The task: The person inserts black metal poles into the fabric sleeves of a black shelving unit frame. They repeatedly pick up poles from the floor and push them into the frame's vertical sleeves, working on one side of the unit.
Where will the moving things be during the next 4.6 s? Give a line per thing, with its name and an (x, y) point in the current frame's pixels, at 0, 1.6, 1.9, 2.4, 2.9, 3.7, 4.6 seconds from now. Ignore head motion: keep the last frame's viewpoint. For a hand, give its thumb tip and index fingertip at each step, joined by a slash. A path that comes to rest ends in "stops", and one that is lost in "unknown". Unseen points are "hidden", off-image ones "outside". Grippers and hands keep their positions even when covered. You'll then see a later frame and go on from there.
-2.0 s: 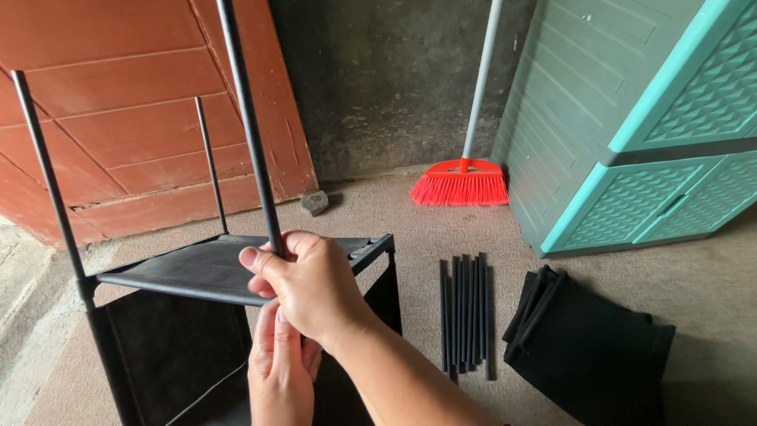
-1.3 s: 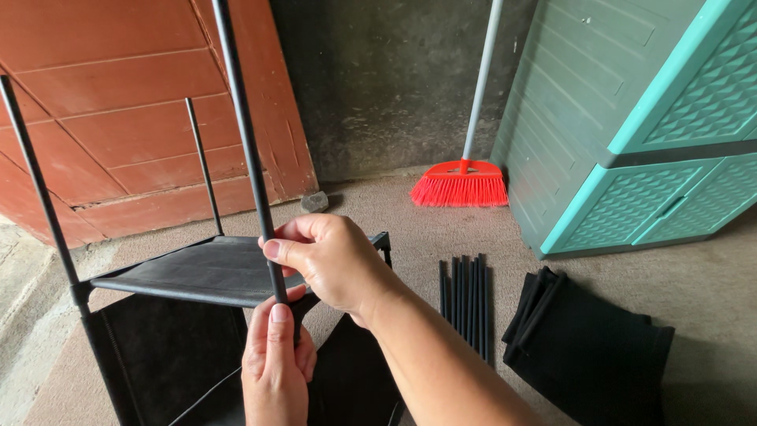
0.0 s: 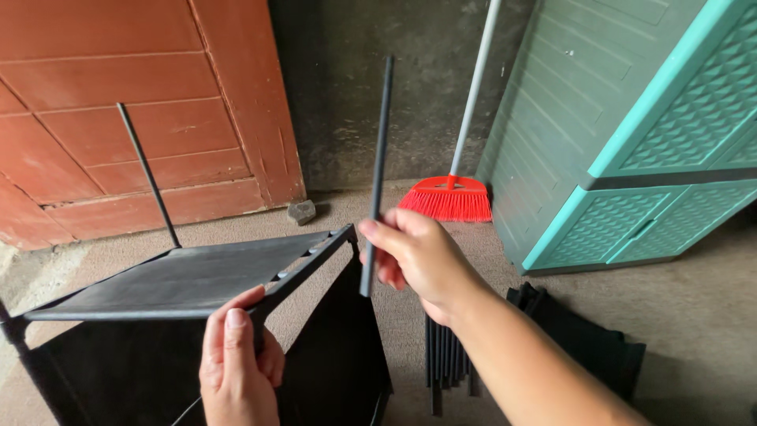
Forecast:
black fabric shelving unit: (207, 331) hidden (279, 310) (204, 315) (208, 310) (207, 330) (195, 354)
black metal pole: (378, 178) (464, 330) (464, 323) stops
black metal pole: (14, 170) (14, 170) (14, 170) (14, 170) (14, 170) outside outside
right hand: (369, 228)/(374, 243) (465, 352)/(464, 351) (453, 314)/(452, 308) (338, 251)/(337, 238) (248, 365)/(259, 318) (310, 330)/(278, 290) (331, 287)/(317, 253)

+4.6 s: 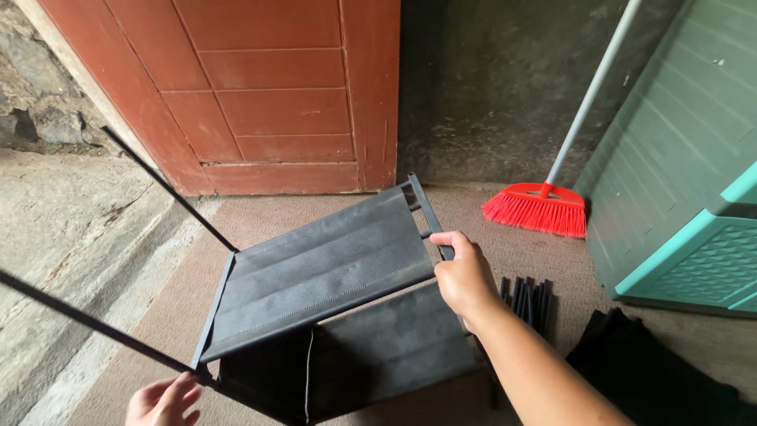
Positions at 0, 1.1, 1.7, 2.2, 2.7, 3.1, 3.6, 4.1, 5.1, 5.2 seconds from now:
black fabric shelving unit: (331, 302) (350, 287) (370, 281) (388, 275) (380, 269) (384, 254) (390, 246) (392, 278) stops
black metal pole: (89, 319) (228, 103) (429, 110) (442, 114) (409, 116) (391, 102) (435, 103) (443, 133) (468, 149) (462, 149)
left hand: (191, 374)/(181, 380) (261, 246)/(266, 250) (378, 276)/(380, 255) (400, 287)/(393, 257) (420, 302)/(405, 269) (414, 293)/(384, 253) (442, 283)/(414, 242) (429, 285)/(387, 265) (381, 258)/(384, 266) (383, 259)/(376, 265)
right hand: (445, 271)/(433, 239) (406, 261)/(401, 234) (398, 257)/(390, 241) (412, 249)/(406, 234) (430, 227)/(420, 207) (423, 207)/(411, 192) (469, 161)/(442, 191) (469, 170)/(438, 179) (490, 175)/(459, 212) (486, 176)/(456, 216)

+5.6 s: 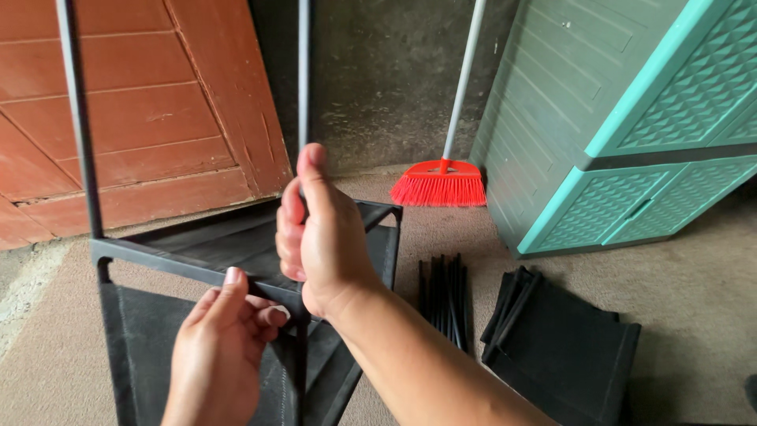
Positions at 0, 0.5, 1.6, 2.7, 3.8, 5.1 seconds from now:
black fabric shelving unit: (248, 308) (243, 311) (231, 295) (258, 291) (220, 324) (240, 324)
black metal pole: (304, 136) (313, 137) (251, 121) (96, 114) (226, 127) (293, 133)
left hand: (233, 274)/(246, 294) (241, 279)/(252, 289) (200, 265)/(226, 284) (106, 130)/(166, 191) (287, 295)/(277, 291) (308, 311)/(301, 334)
right hand: (322, 150)/(304, 215) (324, 135)/(286, 170) (285, 277)/(274, 298) (244, 299)/(264, 298) (262, 205)/(287, 190) (306, 132)/(295, 204)

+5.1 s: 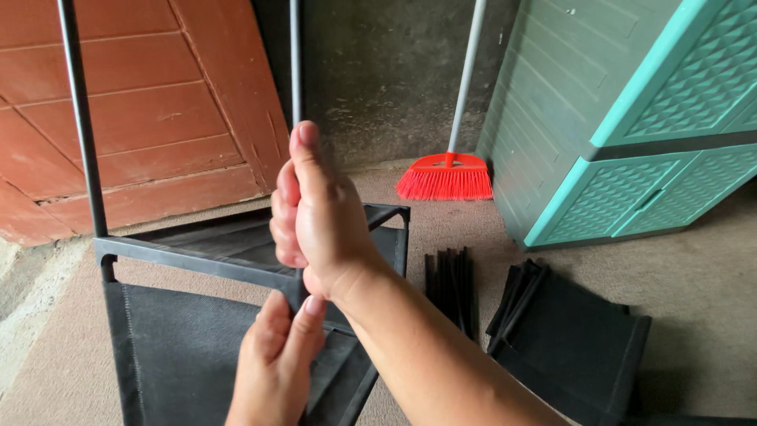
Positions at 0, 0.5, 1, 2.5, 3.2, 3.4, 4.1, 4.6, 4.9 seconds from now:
black fabric shelving unit: (248, 314) (258, 318) (259, 307) (251, 296) (302, 283) (296, 279) (309, 277) (299, 292) (274, 307)
black metal pole: (297, 124) (307, 123) (321, 115) (300, 102) (253, 92) (215, 107) (82, 108) (84, 73) (189, 83)
left hand: (315, 303)/(309, 325) (318, 304)/(299, 312) (331, 310)/(323, 328) (350, 326)/(312, 293) (283, 330)/(287, 326) (254, 310)/(273, 305) (246, 287)/(252, 287) (145, 144)/(210, 168) (191, 105)/(235, 153)
right hand: (310, 123)/(300, 195) (310, 141)/(281, 152) (343, 112)/(321, 189) (317, 112)/(299, 184) (277, 125)/(251, 193) (234, 177)/(243, 179) (263, 280)/(265, 274) (261, 273)/(267, 281) (270, 244)/(270, 272)

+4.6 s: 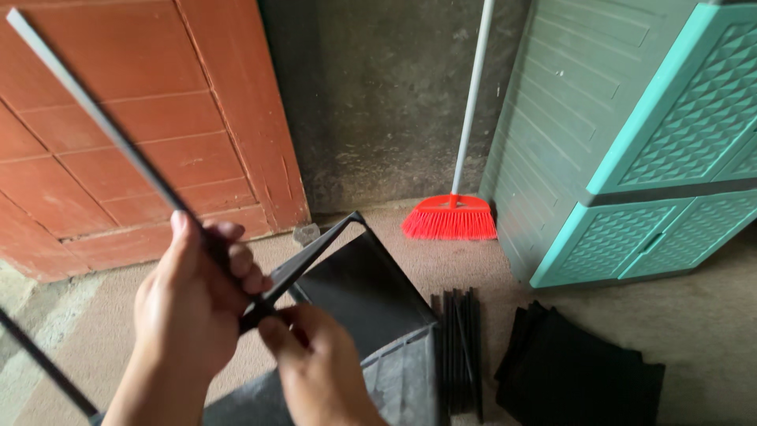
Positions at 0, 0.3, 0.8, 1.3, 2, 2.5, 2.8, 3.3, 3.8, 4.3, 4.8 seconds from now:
black fabric shelving unit: (307, 343) (284, 359) (291, 356) (292, 361) (290, 365) (278, 365) (277, 356) (291, 377) (308, 365) (319, 364) (332, 363)
black metal pole: (132, 156) (219, 160) (221, 145) (212, 140) (240, 143) (219, 126) (220, 139) (305, 175) (317, 175) (345, 182) (340, 185)
left hand: (177, 212)/(232, 229) (219, 177)/(255, 218) (221, 139)/(241, 189) (223, 144)/(251, 191) (241, 154)/(273, 215) (270, 354)/(261, 331) (317, 336)/(303, 319) (343, 352)/(338, 350) (326, 349)/(309, 362) (291, 324)/(309, 344) (283, 325)/(300, 333)
right hand: (273, 325)/(278, 331) (282, 298)/(280, 323) (264, 307)/(274, 335) (263, 306)/(279, 316) (268, 305)/(280, 309) (262, 288)/(272, 318) (285, 266)/(302, 267) (317, 201)/(292, 220) (323, 209)/(295, 209) (349, 198)/(322, 245) (353, 202)/(328, 269)

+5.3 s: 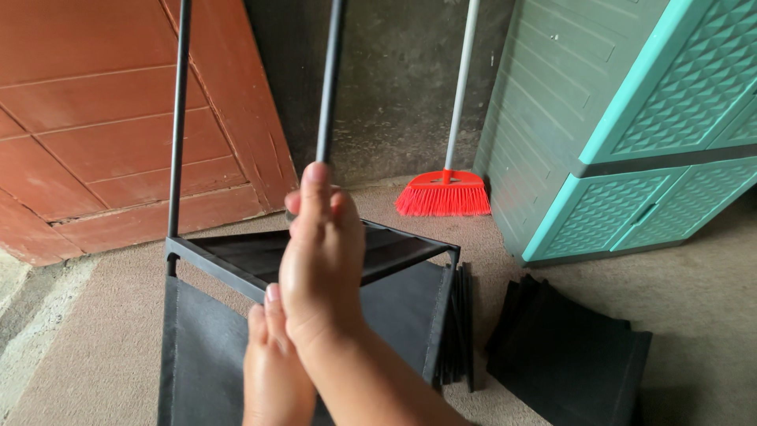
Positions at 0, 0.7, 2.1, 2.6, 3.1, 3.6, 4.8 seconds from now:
black fabric shelving unit: (302, 319) (287, 316) (307, 305) (289, 311) (296, 304) (301, 322) (316, 308)
black metal pole: (324, 142) (286, 141) (334, 130) (268, 127) (300, 132) (328, 136) (323, 127)
left hand: (278, 294)/(275, 293) (252, 296)/(281, 323) (281, 300)/(306, 316) (243, 312)/(275, 328) (275, 332)/(227, 302) (343, 303)/(326, 297) (336, 321)/(316, 322)
right hand: (324, 157)/(296, 197) (302, 173)/(269, 226) (345, 160)/(312, 218) (293, 168)/(262, 225) (299, 172)/(268, 196) (341, 154)/(317, 211) (340, 142)/(305, 188)

